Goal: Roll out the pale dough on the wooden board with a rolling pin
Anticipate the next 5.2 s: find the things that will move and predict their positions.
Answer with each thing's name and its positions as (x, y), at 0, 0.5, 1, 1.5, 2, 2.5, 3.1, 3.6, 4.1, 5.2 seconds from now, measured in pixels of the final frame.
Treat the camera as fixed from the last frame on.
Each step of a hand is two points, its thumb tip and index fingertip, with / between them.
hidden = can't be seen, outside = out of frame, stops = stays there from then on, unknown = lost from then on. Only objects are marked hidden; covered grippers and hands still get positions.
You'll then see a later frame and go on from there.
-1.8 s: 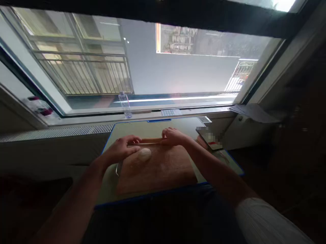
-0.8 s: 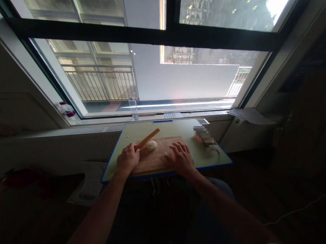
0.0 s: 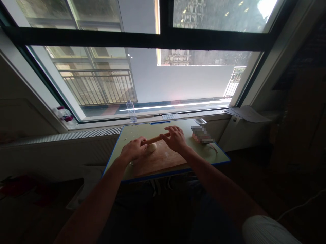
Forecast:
wooden rolling pin: (154, 140) (153, 140) (154, 141) (152, 143) (153, 143) (154, 144) (154, 146) (155, 149) (155, 146) (154, 143)
left hand: (148, 145)/(146, 143) (147, 141)/(145, 145) (147, 141)/(143, 148) (145, 137)/(145, 143) (145, 141)/(144, 146) (145, 141)/(144, 146) (145, 143)/(146, 144) (146, 147)/(148, 144) (146, 142)/(147, 143) (147, 142)/(148, 142)
right hand: (161, 134)/(164, 129) (156, 132)/(161, 137) (157, 133)/(162, 138) (159, 136)/(163, 139) (161, 138)/(164, 142) (161, 138)/(164, 143) (161, 140)/(163, 143) (162, 145)/(164, 147) (161, 140)/(163, 144) (162, 138)/(164, 142)

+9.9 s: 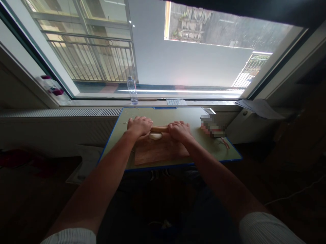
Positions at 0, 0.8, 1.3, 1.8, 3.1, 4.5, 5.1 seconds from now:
wooden rolling pin: (160, 129) (160, 137) (161, 131) (161, 134) (157, 131) (159, 136) (160, 131)
left hand: (151, 122)/(151, 123) (151, 132)/(150, 128) (152, 124)/(152, 126) (151, 127)/(152, 128) (148, 126)/(149, 128) (149, 131)/(151, 128) (150, 123)/(151, 125)
right hand: (171, 125)/(170, 129) (170, 135)/(172, 129) (171, 126)/(171, 130) (171, 130)/(170, 129) (168, 125)/(167, 128) (169, 131)/(169, 131) (169, 126)/(170, 130)

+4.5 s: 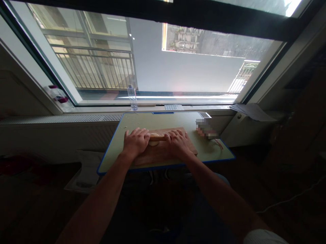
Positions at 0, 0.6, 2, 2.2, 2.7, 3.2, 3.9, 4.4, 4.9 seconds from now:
left hand: (148, 134)/(150, 132) (149, 127)/(150, 129) (150, 126)/(152, 128) (150, 126)/(151, 129) (149, 130)/(149, 130) (149, 137)/(149, 131) (147, 141)/(147, 134) (148, 130)/(149, 130) (150, 130)/(149, 130)
right hand: (166, 134)/(166, 134) (167, 129)/(167, 133) (166, 128)/(167, 131) (167, 129)/(167, 132) (167, 132)/(168, 133) (167, 140)/(169, 134) (165, 138)/(168, 133) (164, 132)/(164, 133) (161, 128)/(161, 127)

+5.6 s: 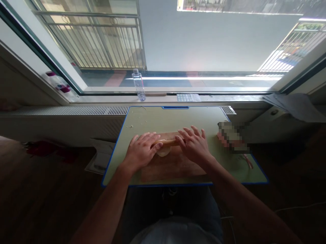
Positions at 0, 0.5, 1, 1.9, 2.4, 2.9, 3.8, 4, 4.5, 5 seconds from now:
wooden rolling pin: (168, 143) (166, 139) (167, 143) (164, 144) (165, 140) (166, 145) (168, 154) (167, 149) (166, 140) (167, 144)
left hand: (160, 143)/(160, 136) (157, 132)/(157, 130) (158, 138)/(158, 134) (153, 135)/(154, 129) (159, 133)/(160, 124) (159, 135)/(158, 129) (159, 146)/(160, 137) (159, 140)/(159, 133) (158, 127)/(157, 122) (159, 133)/(158, 127)
right hand: (177, 136)/(178, 131) (176, 130)/(177, 127) (178, 136)/(178, 132) (174, 136)/(174, 133) (173, 132)/(176, 126) (175, 136)/(176, 130) (179, 148)/(179, 141) (178, 141)/(179, 134) (176, 129)/(177, 125) (177, 134)/(178, 128)

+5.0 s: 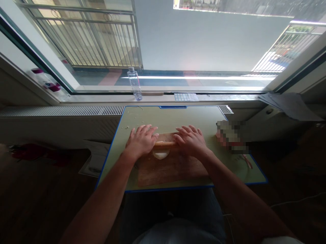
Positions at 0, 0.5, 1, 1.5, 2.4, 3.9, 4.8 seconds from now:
wooden rolling pin: (165, 146) (167, 157) (169, 160) (181, 160) (167, 148) (163, 147) (164, 157)
pale dough: (160, 152) (160, 152) (163, 150) (159, 142) (160, 153) stops
left hand: (157, 134)/(156, 128) (157, 150)/(158, 140) (158, 150)/(158, 147) (154, 146)/(157, 143) (144, 134)/(146, 131) (154, 137)/(155, 132) (155, 144)/(157, 137)
right hand: (175, 135)/(176, 129) (179, 151)/(177, 144) (178, 163)/(177, 159) (206, 166)/(207, 160) (179, 153)/(180, 149) (175, 137)/(172, 133) (174, 146)/(175, 136)

